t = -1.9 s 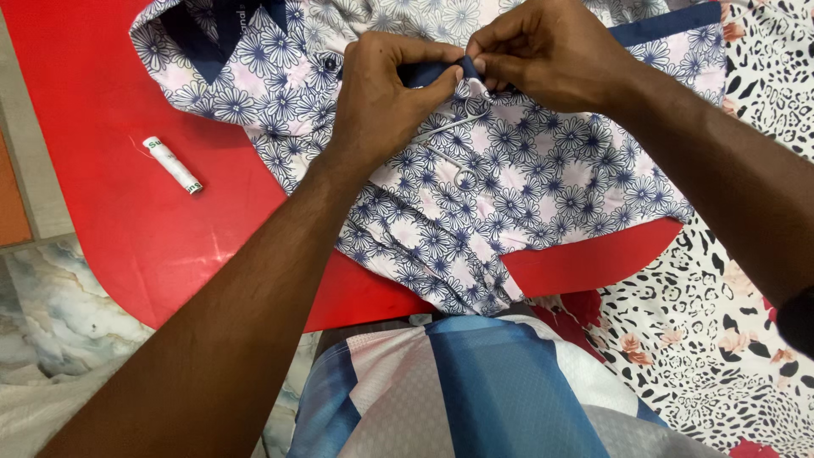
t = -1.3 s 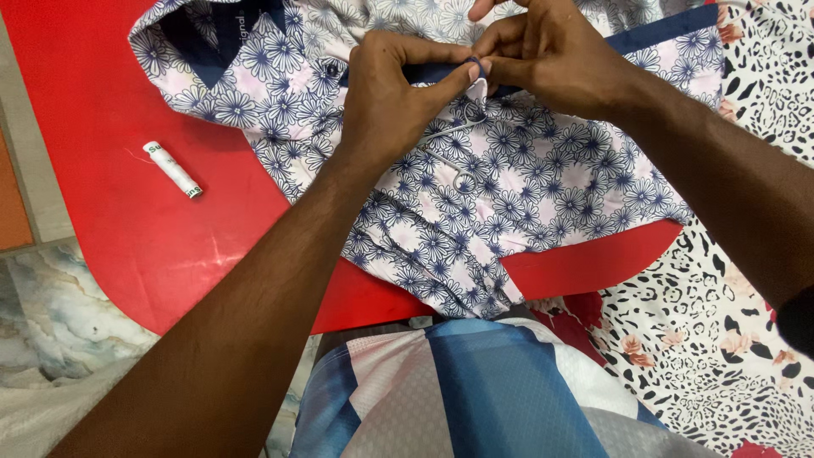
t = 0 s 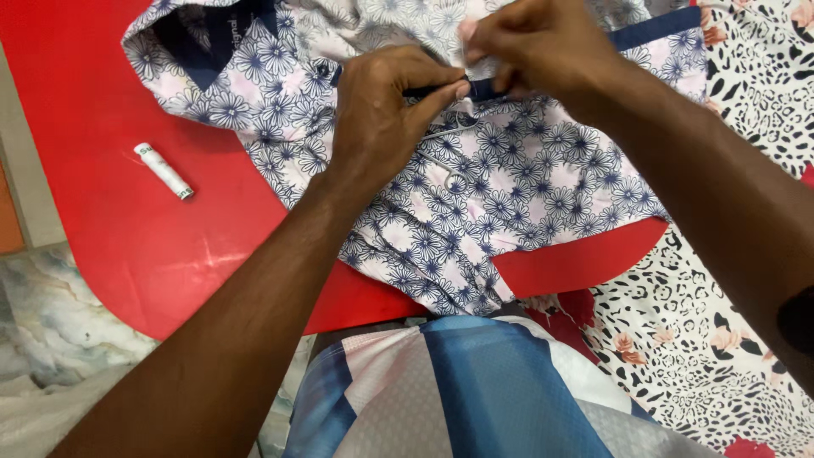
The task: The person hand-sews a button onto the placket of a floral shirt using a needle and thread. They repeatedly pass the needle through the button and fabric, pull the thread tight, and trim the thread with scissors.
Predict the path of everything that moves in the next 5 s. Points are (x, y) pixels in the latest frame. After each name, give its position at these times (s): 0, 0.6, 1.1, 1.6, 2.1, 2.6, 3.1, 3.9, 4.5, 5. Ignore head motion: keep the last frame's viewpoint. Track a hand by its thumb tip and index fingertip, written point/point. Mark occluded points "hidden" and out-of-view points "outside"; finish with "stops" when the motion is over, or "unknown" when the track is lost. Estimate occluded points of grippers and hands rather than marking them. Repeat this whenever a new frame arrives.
sewing needle with white thread: hidden (463, 80) (453, 74) (467, 62) (488, 6) (576, 29) (488, 74) (456, 86) (453, 86) (450, 89)
small navy button: (464, 80) hidden hidden hidden hidden (455, 79) (452, 74) (451, 77) stops
left hand: (462, 83)/(459, 76) (462, 87)/(454, 75) (459, 79)/(453, 67) (471, 73)/(463, 63) (465, 88)/(459, 79) (450, 78)/(453, 59) (441, 72)/(443, 58) (441, 73)/(442, 62) (441, 82)/(439, 73) (444, 85)/(435, 45)
right hand: (484, 38)/(485, 42) (478, 74)/(485, 55) (456, 77)/(453, 73) (473, 57)/(475, 60) outside/(493, 7) (585, 30)/(579, 43) (501, 68)/(500, 64) (464, 98)/(467, 94) stops

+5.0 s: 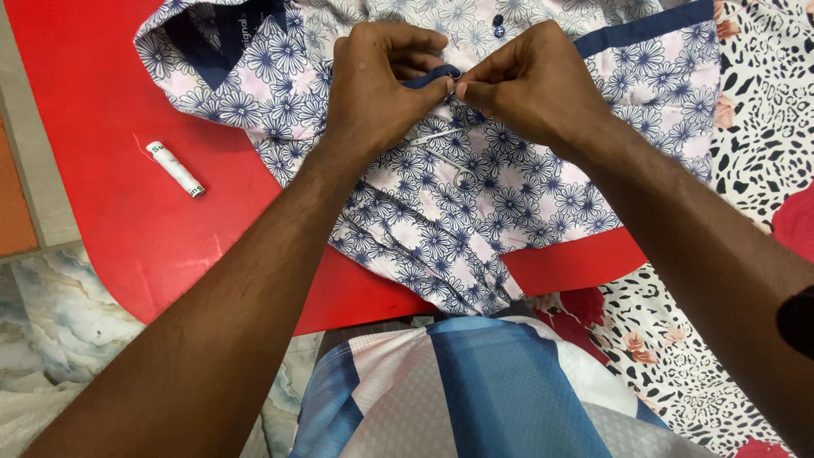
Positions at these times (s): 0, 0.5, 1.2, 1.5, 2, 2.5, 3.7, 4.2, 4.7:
floral shirt with navy trim: (439, 146) (439, 144) (448, 136) (450, 137) (449, 139) (450, 140) (430, 119) (427, 112) (420, 118)
sewing needle with white thread: (455, 81) (456, 80) (457, 79) (456, 76) (458, 74) (460, 74) outside (498, 16) (485, 36)
small navy button: (452, 74) (454, 74) (457, 65) (456, 64) (456, 64) (456, 64) (445, 53) (436, 51) (435, 52)
left hand: (449, 78)/(441, 38) (445, 75)/(440, 37) (456, 38)/(443, 35) (450, 15)/(440, 13) outside (458, 41)/outside (433, 57)/(440, 15) (428, 58)/(435, 30) (427, 54)/(434, 29)
right hand: (466, 89)/(469, 88) (465, 89)/(468, 89) (466, 90)/(465, 90) (466, 85)/(466, 88) (467, 84)/(468, 88) (474, 82)/(474, 89) outside outside (481, 6)/(468, 15)

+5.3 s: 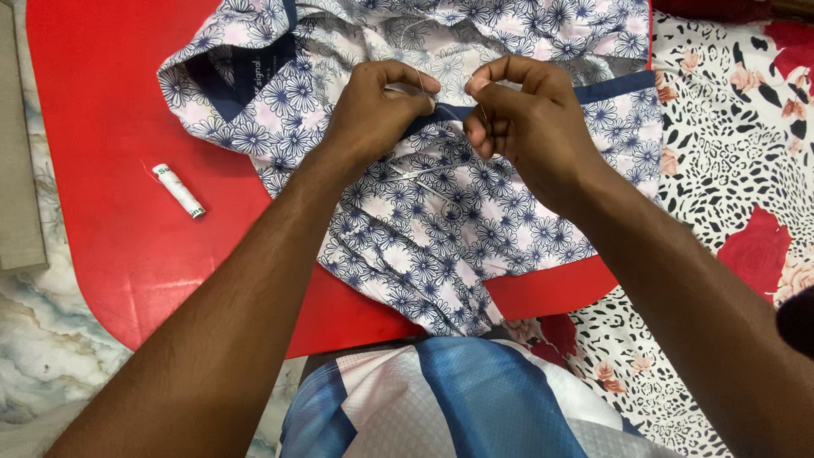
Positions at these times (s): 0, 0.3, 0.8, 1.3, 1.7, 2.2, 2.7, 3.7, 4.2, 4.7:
sewing needle with white thread: (482, 109) (483, 101) (497, 80) (494, 88) (447, 121) (436, 126) (434, 126) (522, 83) (474, 80) (509, 63)
small navy button: (435, 107) (437, 108) (436, 114) (436, 118) (432, 115) (434, 117) (435, 118) hidden hidden (450, 132)
left hand: (429, 103)/(433, 92) (432, 104)/(432, 101) (427, 122)/(434, 104) (427, 121)/(429, 112) (421, 117)/(421, 99) (425, 117)/(424, 107) (426, 118)/(425, 110) (436, 117)/(441, 109) (441, 143)/(446, 138) (444, 133)/(449, 126)
right hand: (482, 93)/(471, 94) (485, 85)/(476, 89) (504, 66)/(495, 73) (500, 75)/(498, 82) (462, 122)/(462, 124) (446, 133)/(444, 136) (444, 129)/(443, 135) (477, 85)/(481, 88) (471, 73)/(468, 85) (530, 43)/(516, 65)

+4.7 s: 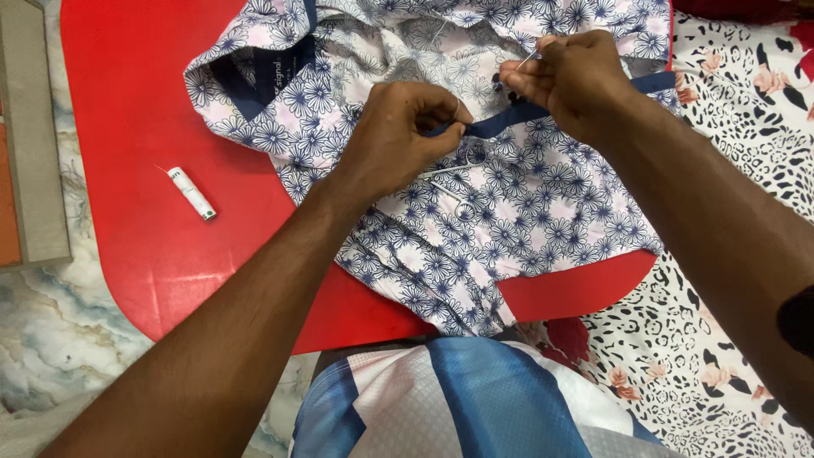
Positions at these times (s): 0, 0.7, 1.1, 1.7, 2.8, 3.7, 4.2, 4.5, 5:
sewing needle with white thread: (527, 59) (509, 35) (536, 23) (483, 92) (493, 71) (542, 27) (516, 44) (526, 47) (516, 41)
small navy button: (466, 129) (470, 148) (465, 144) (465, 147) (462, 146) (458, 136) stops
left hand: (459, 129)/(464, 123) (464, 154)/(469, 141) (459, 151)/(464, 135) (461, 155)/(466, 136) (458, 153)/(466, 139) (456, 145)/(457, 130) (453, 138)/(455, 119) stops
right hand: (548, 38)/(534, 61) (527, 17)/(519, 27) (545, 20)/(558, 9) (494, 94)/(486, 90) (496, 68)/(497, 64) (543, 32)/(540, 22) (520, 57)/(519, 44) (507, 66)/(510, 52) (511, 51)/(513, 44)

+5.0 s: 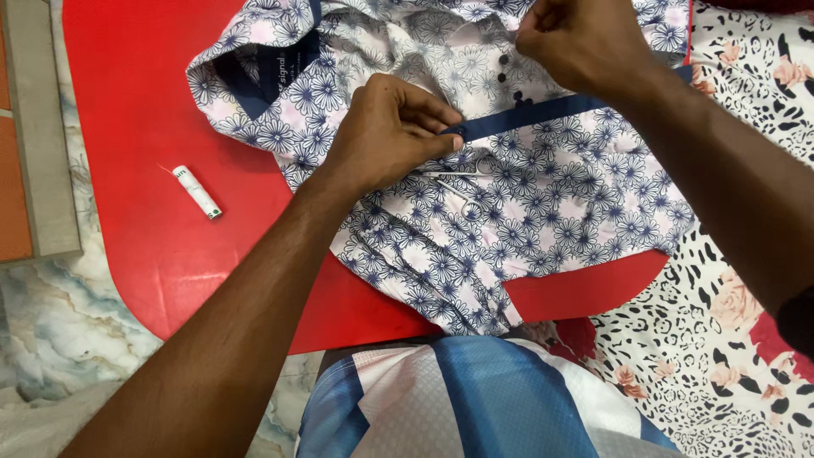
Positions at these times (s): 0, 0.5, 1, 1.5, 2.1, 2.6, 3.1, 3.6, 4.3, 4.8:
sewing needle with white thread: (521, 36) (460, 98) (457, 110) (457, 114) (458, 117) (465, 111) (470, 106) (474, 96) (470, 94) (466, 94)
small navy button: (457, 131) (459, 133) (459, 135) (460, 136) (461, 135) hidden hidden hidden (460, 106) (456, 107)
left hand: (456, 141)/(454, 122) (457, 143)/(454, 127) (459, 142)/(457, 128) (459, 142)/(456, 128) (459, 136)/(457, 128) (462, 131)/(464, 115) (461, 123)/(460, 108) (464, 115)/(463, 98) (457, 116)/(456, 98) (455, 115)/(452, 99)
right hand: (516, 45)/(518, 39) (469, 103)/(460, 93) (468, 112)/(462, 113) (467, 113)/(462, 116) (468, 109)/(464, 116) (476, 105)/(468, 117) (479, 96)/(474, 112) (483, 87)/(483, 99) stops

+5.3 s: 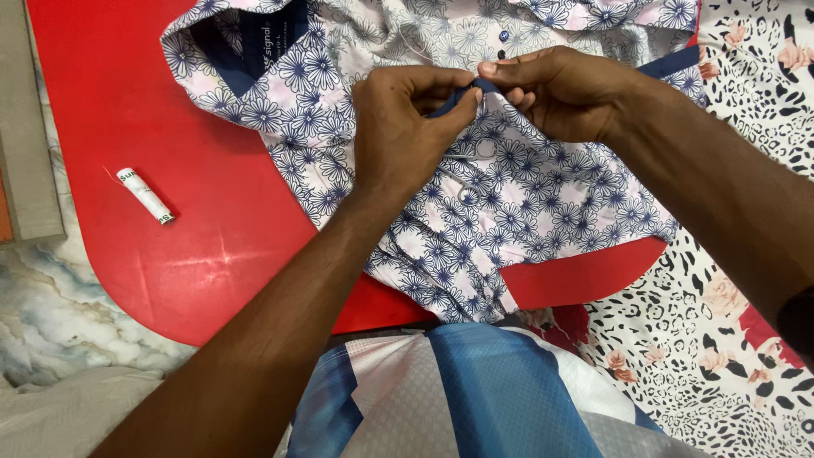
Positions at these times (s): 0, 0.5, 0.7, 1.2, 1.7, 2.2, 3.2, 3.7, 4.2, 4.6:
sewing needle with white thread: (481, 75) hidden hidden hidden hidden (485, 93) (490, 84) (494, 80) (503, 33) (554, 63)
small navy button: (476, 84) (502, 67) (500, 70) (495, 86) (495, 94) (484, 95) hidden hidden (483, 83) (480, 81)
left hand: (474, 92)/(468, 75) (507, 71)/(497, 53) (505, 72)/(494, 57) (496, 91)/(491, 73) (492, 95)/(488, 80) (486, 99)/(481, 80) (496, 90)/(480, 84) (495, 92)/(481, 82) (482, 88)/(476, 68) (482, 86)/(474, 70)
right hand: (492, 63)/(493, 79) (513, 61)/(509, 73) (505, 68)/(504, 80) (496, 83)/(498, 94) (498, 86)/(502, 94) (496, 87)/(499, 102) (494, 90)/(492, 80) (495, 79)/(500, 76) (507, 33)/(502, 25) (508, 80)/(506, 71)

